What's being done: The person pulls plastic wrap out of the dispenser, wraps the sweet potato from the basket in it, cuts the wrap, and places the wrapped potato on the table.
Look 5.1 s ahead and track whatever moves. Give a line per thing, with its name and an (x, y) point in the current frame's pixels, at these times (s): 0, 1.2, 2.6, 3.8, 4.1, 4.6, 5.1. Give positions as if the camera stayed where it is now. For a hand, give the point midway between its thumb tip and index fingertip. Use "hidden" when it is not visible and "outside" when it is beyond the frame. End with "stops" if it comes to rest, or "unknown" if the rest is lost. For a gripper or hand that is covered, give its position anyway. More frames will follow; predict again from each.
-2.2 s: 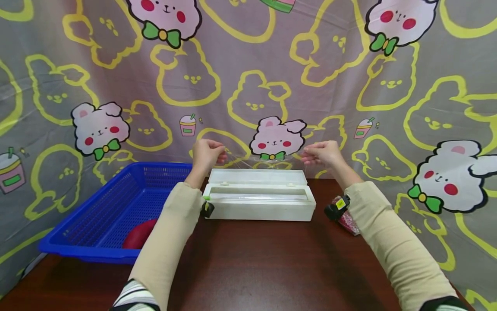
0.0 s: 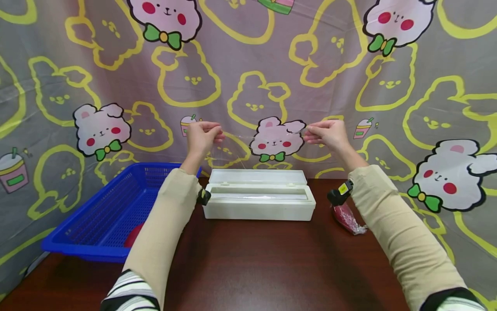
clear plastic wrap sheet: (262, 162) (264, 161) (265, 247) (263, 256) stops
left hand: (220, 125) (216, 127) (209, 255) (210, 283) (210, 283) (205, 281) (192, 247)
right hand: (308, 127) (319, 123) (335, 251) (320, 281) stops

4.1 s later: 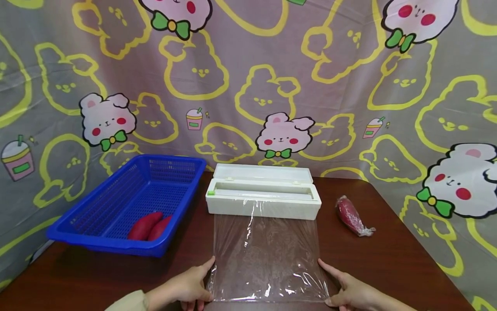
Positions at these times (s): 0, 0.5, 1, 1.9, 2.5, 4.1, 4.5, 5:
red sweet potato: (144, 227) (144, 227) (144, 227) (144, 227) (144, 227) (148, 191) (178, 181) (221, 199)
left hand: (214, 279) (209, 277) (197, 244) (164, 204) (148, 213) (146, 187) (175, 177) (216, 194)

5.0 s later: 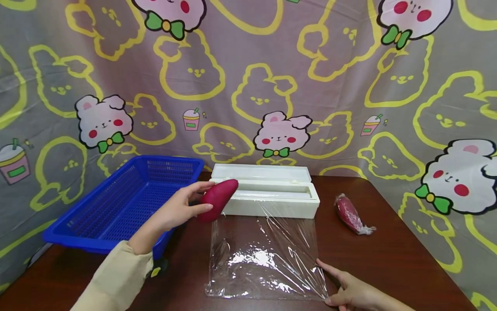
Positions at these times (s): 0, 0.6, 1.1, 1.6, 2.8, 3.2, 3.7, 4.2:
clear plastic wrap sheet: (265, 255) (265, 257) (267, 242) (271, 242) (267, 245) (268, 243) (268, 239) (267, 234)
red sweet potato: (217, 200) (253, 232) (269, 256) (269, 262) (269, 261) (269, 261) (269, 261) (271, 255)
left hand: (213, 195) (253, 228) (269, 250) (269, 257) (212, 296) (217, 287) (217, 276) (219, 261)
right hand: (322, 282) (322, 282) (322, 281) (317, 280) (324, 296) (326, 286) (327, 278) (329, 262)

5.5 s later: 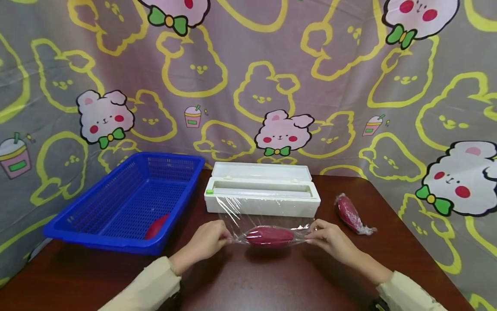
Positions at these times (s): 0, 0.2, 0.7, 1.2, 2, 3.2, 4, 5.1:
clear plastic wrap sheet: (269, 225) (271, 224) (274, 221) (273, 214) (269, 200) (267, 217) (262, 217) (268, 219)
red sweet potato: (269, 236) (271, 236) (274, 228) (271, 219) (268, 204) (266, 222) (263, 220) (269, 221)
left hand: (231, 243) (233, 242) (235, 225) (244, 216) (246, 204) (249, 220) (236, 195) (214, 191)
right hand: (307, 242) (307, 241) (308, 229) (297, 222) (287, 205) (283, 223) (281, 224) (247, 201)

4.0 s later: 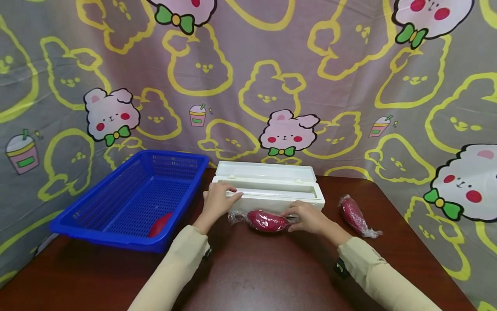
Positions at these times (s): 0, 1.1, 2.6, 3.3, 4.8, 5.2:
green slide cutter: (213, 191) (213, 191) (212, 194) (212, 194) (269, 194) (293, 196)
left hand: (240, 195) (217, 190) (218, 190) (218, 190) (220, 193) (219, 194)
right hand: (284, 225) (250, 201) (214, 191) (214, 192) (271, 196) (296, 197)

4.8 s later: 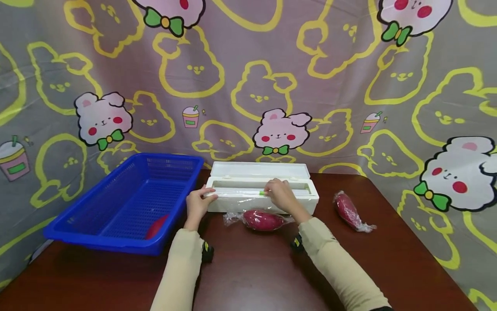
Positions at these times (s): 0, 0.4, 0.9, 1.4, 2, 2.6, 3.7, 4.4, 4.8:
clear plastic wrap sheet: (262, 218) (262, 218) (262, 218) (262, 218) (262, 218) (262, 218) (246, 220) (251, 217) (252, 219)
red sweet potato: (263, 220) (263, 220) (263, 220) (263, 220) (263, 220) (263, 220) (263, 220) (244, 219) (248, 219)
green slide cutter: (263, 193) (288, 193) (290, 193) (308, 194) stops
left hand: (215, 194) (214, 194) (215, 195) (216, 195) (212, 192) (213, 189) (222, 193) (246, 216) (254, 218)
right hand: (265, 194) (291, 195) (294, 194) (312, 195) (328, 198) (310, 202) (298, 194) (284, 209) (268, 203)

